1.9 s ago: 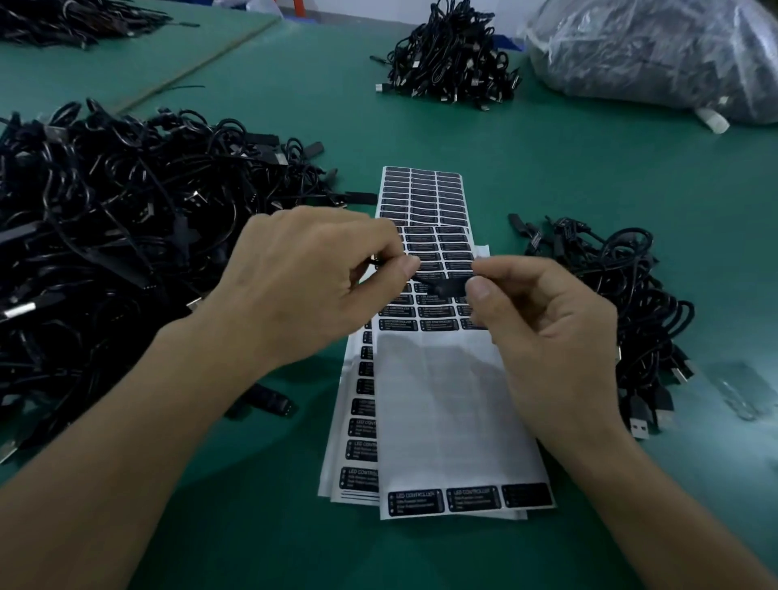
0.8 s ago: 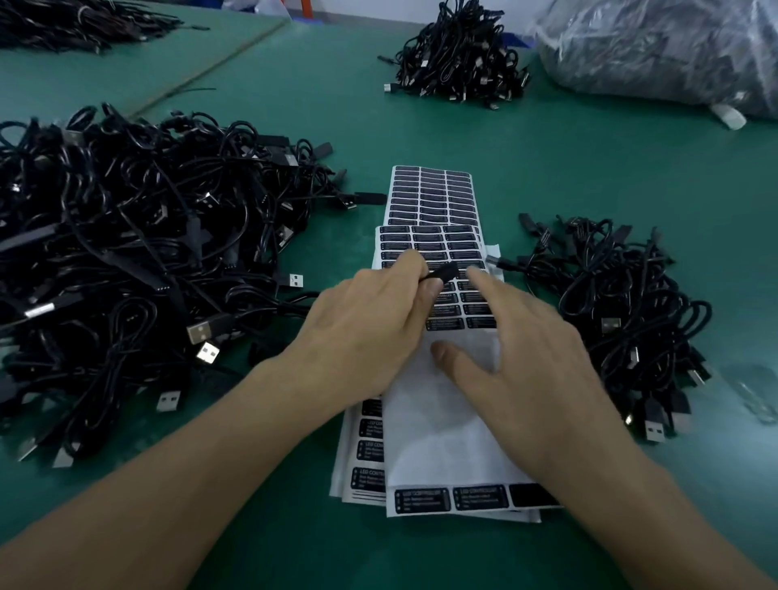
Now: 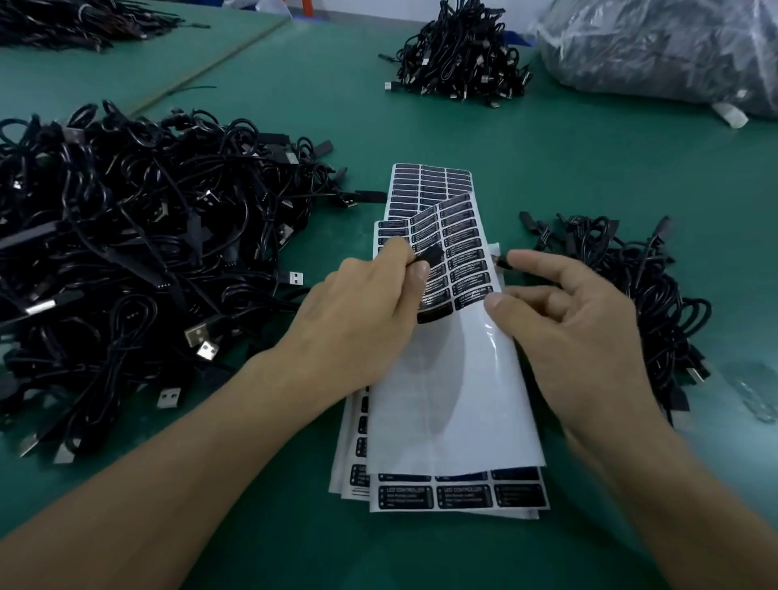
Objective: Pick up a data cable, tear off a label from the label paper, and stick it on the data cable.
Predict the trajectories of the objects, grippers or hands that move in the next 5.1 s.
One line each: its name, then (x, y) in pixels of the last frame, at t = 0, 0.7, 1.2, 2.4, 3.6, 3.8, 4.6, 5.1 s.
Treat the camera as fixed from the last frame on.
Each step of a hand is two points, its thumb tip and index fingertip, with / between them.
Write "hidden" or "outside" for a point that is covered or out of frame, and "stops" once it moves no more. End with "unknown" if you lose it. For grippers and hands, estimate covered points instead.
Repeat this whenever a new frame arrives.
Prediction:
black USB data cable: (425, 257) (439, 254) (413, 246) (415, 241) (471, 281) (468, 282) stops
white sheet of black labels: (444, 335) (428, 339) (428, 340) (427, 350) (447, 357) stops
small black label: (473, 296) (473, 296) (473, 296) (468, 301) (498, 252) (497, 253) (485, 266) (487, 269)
left hand: (428, 257)/(405, 288) (471, 302)/(423, 286) (462, 299)/(401, 281) (454, 285)/(402, 287) (482, 306)/(500, 255) (481, 302)/(487, 252) (472, 303)/(482, 278) (476, 308)/(478, 285)
right hand: (482, 297)/(504, 252) (473, 307)/(495, 294) (472, 308)/(491, 301) (442, 305)/(451, 316) (492, 263)/(487, 265) (489, 263)/(482, 274) (482, 273)/(477, 282) (481, 275)/(477, 284)

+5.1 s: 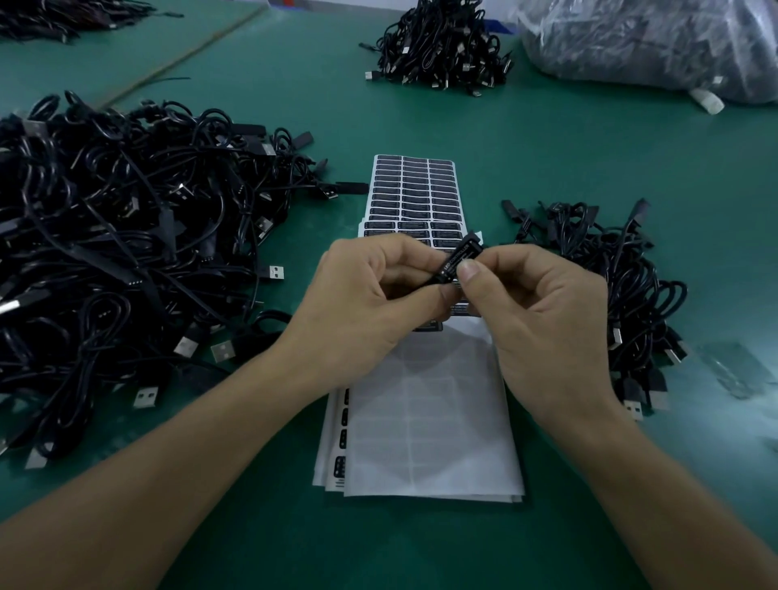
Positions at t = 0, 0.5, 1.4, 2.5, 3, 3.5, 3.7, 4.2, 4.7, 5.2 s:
black USB data cable: (445, 270) (453, 264) (454, 263) (473, 259) (420, 245) (398, 276) (442, 264) (582, 308) stops
small black label: (462, 254) (463, 255) (464, 253) (476, 256) (452, 225) (331, 175) (322, 182) hidden hidden hidden
left hand: (457, 296)/(458, 273) (452, 292)/(460, 276) (445, 281)/(455, 280) (457, 289)/(455, 290) (445, 230)/(429, 229) (314, 118)/(329, 163) (267, 114)/(328, 177) (331, 231)/(321, 241) (278, 228)/(265, 173) (265, 200)/(243, 182)
right hand: (461, 263)/(457, 271) (460, 265)/(459, 274) (460, 263)/(457, 272) (450, 254)/(458, 256) (423, 297)/(410, 274) (392, 295)/(403, 318) (438, 273)/(432, 294) (578, 219)/(616, 194) (418, 316)/(411, 329) (423, 319)/(414, 331)

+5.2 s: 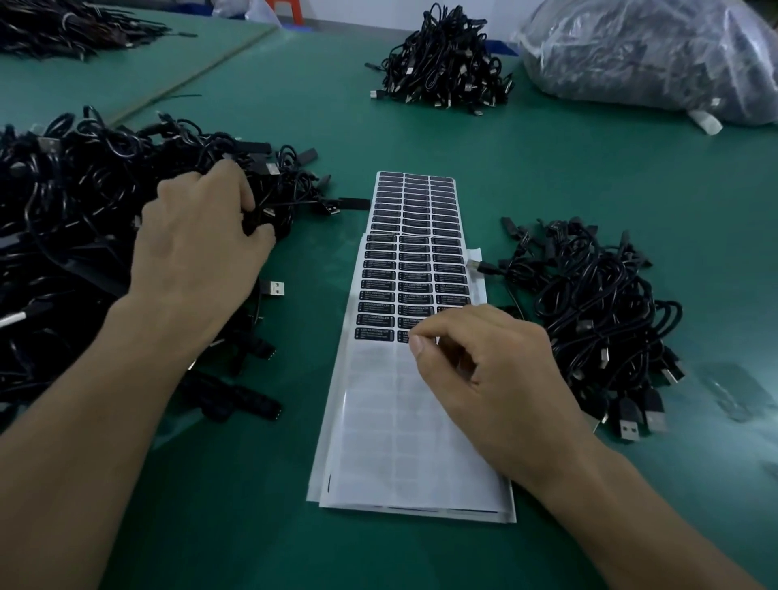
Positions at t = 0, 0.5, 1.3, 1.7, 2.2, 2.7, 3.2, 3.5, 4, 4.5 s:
black USB data cable: (253, 221) (323, 225) (413, 309) (410, 307) (425, 301) (532, 273) (507, 286) (452, 266) (430, 285) (426, 275)
black USB data cable: hidden hidden hidden hidden hidden (342, 234) (305, 265) stops
left hand: (268, 216)/(247, 199) (357, 238)/(316, 241) (376, 231)/(339, 251) (325, 202)/(295, 196) (399, 217)/(373, 183) (347, 237)/(355, 213) (440, 306)/(463, 255) (412, 257)/(416, 253) (451, 280)/(439, 282) (418, 285)/(408, 292)
right hand: (419, 336)/(410, 347) (421, 334)/(411, 340) (438, 315)/(439, 312) (435, 311)/(430, 294) (427, 312)/(439, 320) (555, 253)/(528, 245) (465, 285)/(459, 277) (502, 261)/(498, 237) (454, 295)/(444, 283) (406, 343)/(456, 267)

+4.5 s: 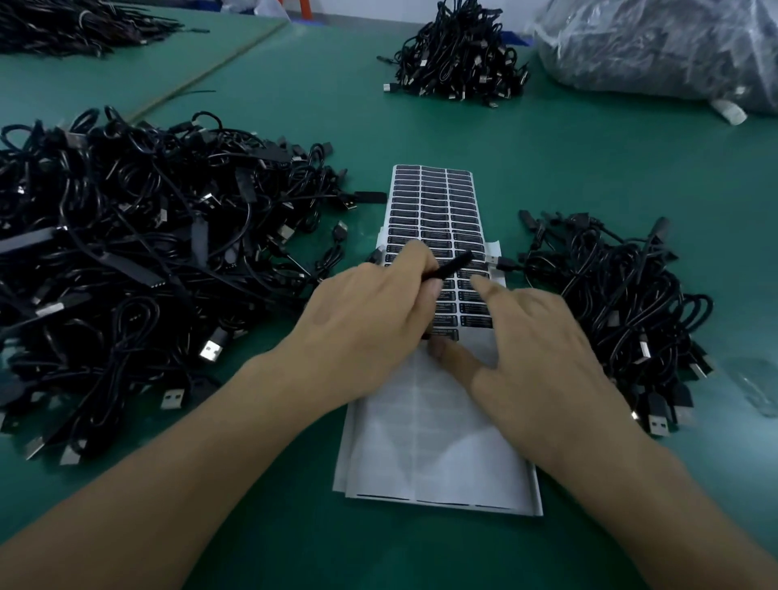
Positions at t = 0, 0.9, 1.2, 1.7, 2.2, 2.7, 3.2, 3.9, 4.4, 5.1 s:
black USB data cable: (447, 268) (423, 248) (424, 249) (433, 257) (437, 260) (431, 257) (401, 228) (417, 243) (411, 241) (467, 254)
white sheet of black labels: (438, 353) (442, 345) (442, 340) (440, 340) (440, 338) (434, 338) (428, 345) (432, 356) (433, 355) (438, 353)
small black label: (441, 333) (441, 333) (441, 333) (441, 333) (441, 333) (441, 333) (441, 333) (462, 326) (461, 318) (485, 259)
left hand: (440, 278)/(429, 285) (443, 268)/(423, 281) (481, 319)/(427, 275) (462, 327)/(419, 292) (456, 320)/(420, 303) (451, 318)/(440, 301) (424, 292)/(383, 277) (450, 305)/(403, 290) (439, 303)/(398, 284) (443, 256)/(446, 281)
right hand: (428, 336)/(476, 260) (458, 312)/(477, 241) (466, 310)/(479, 248) (463, 312)/(498, 301) (464, 305)/(488, 309) (458, 306)/(484, 309) (459, 331)/(466, 310) (442, 336)/(463, 319) (451, 318)/(452, 313) (489, 273)/(487, 270)

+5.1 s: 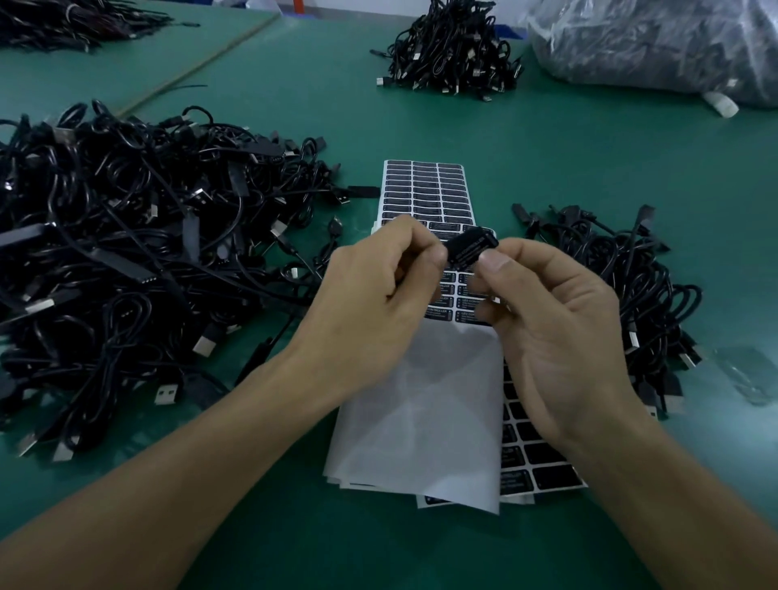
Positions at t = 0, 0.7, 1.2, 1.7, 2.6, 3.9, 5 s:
black USB data cable: (459, 247) (464, 264) (463, 270) (463, 270) (460, 271) (462, 269) (442, 253)
small black label: (474, 249) (476, 252) (472, 258) (473, 257) (470, 258) (469, 260) (451, 245)
left hand: (436, 249)/(438, 274) (463, 282)/(496, 234) (467, 289)/(499, 245) (471, 289)/(493, 244) (465, 294)/(493, 253) (458, 283)/(466, 283) (464, 257)/(461, 268)
right hand: (481, 265)/(479, 263) (486, 260)/(478, 266) (482, 267)/(474, 269) (480, 265)/(471, 271) (480, 265)/(469, 275) (471, 269)/(467, 269) (473, 264)/(452, 252)

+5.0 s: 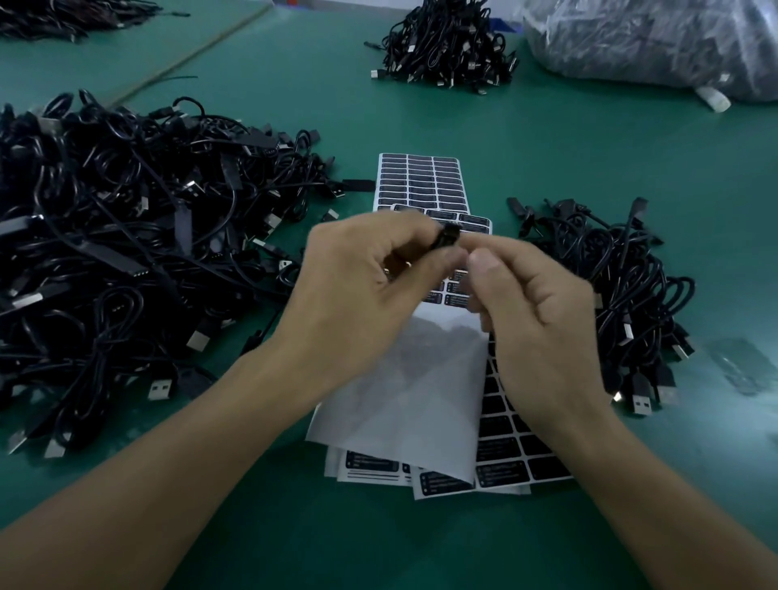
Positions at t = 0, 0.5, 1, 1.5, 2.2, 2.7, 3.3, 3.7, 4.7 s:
black USB data cable: (438, 243) (409, 231) (483, 268) (594, 294) stops
black USB data cable: (314, 256) (314, 256) (314, 256) (353, 256) (362, 223) (368, 197) (333, 225) (450, 281) (404, 238)
white sheet of black labels: (419, 328) (419, 328) (419, 328) (426, 325) (411, 320) (430, 330) (429, 331) (429, 331) (448, 309)
small black label: (446, 236) (376, 155) (526, 36) (610, 177) hidden hidden hidden hidden hidden
left hand: (459, 248)/(456, 259) (403, 158)/(391, 175) (299, 134)/(335, 167) (388, 261)/(349, 260) (348, 170)/(359, 199) (339, 151)/(370, 173) (290, 168)/(220, 165) (451, 265)/(424, 300) (447, 323)/(400, 268)
right hand: (469, 255)/(447, 244) (383, 312)/(390, 252) (493, 228)/(484, 256) (615, 231)/(617, 267) (411, 306)/(424, 280) (384, 319)/(392, 310) (430, 281)/(424, 311) (440, 278)/(436, 305) (450, 300)/(476, 205)

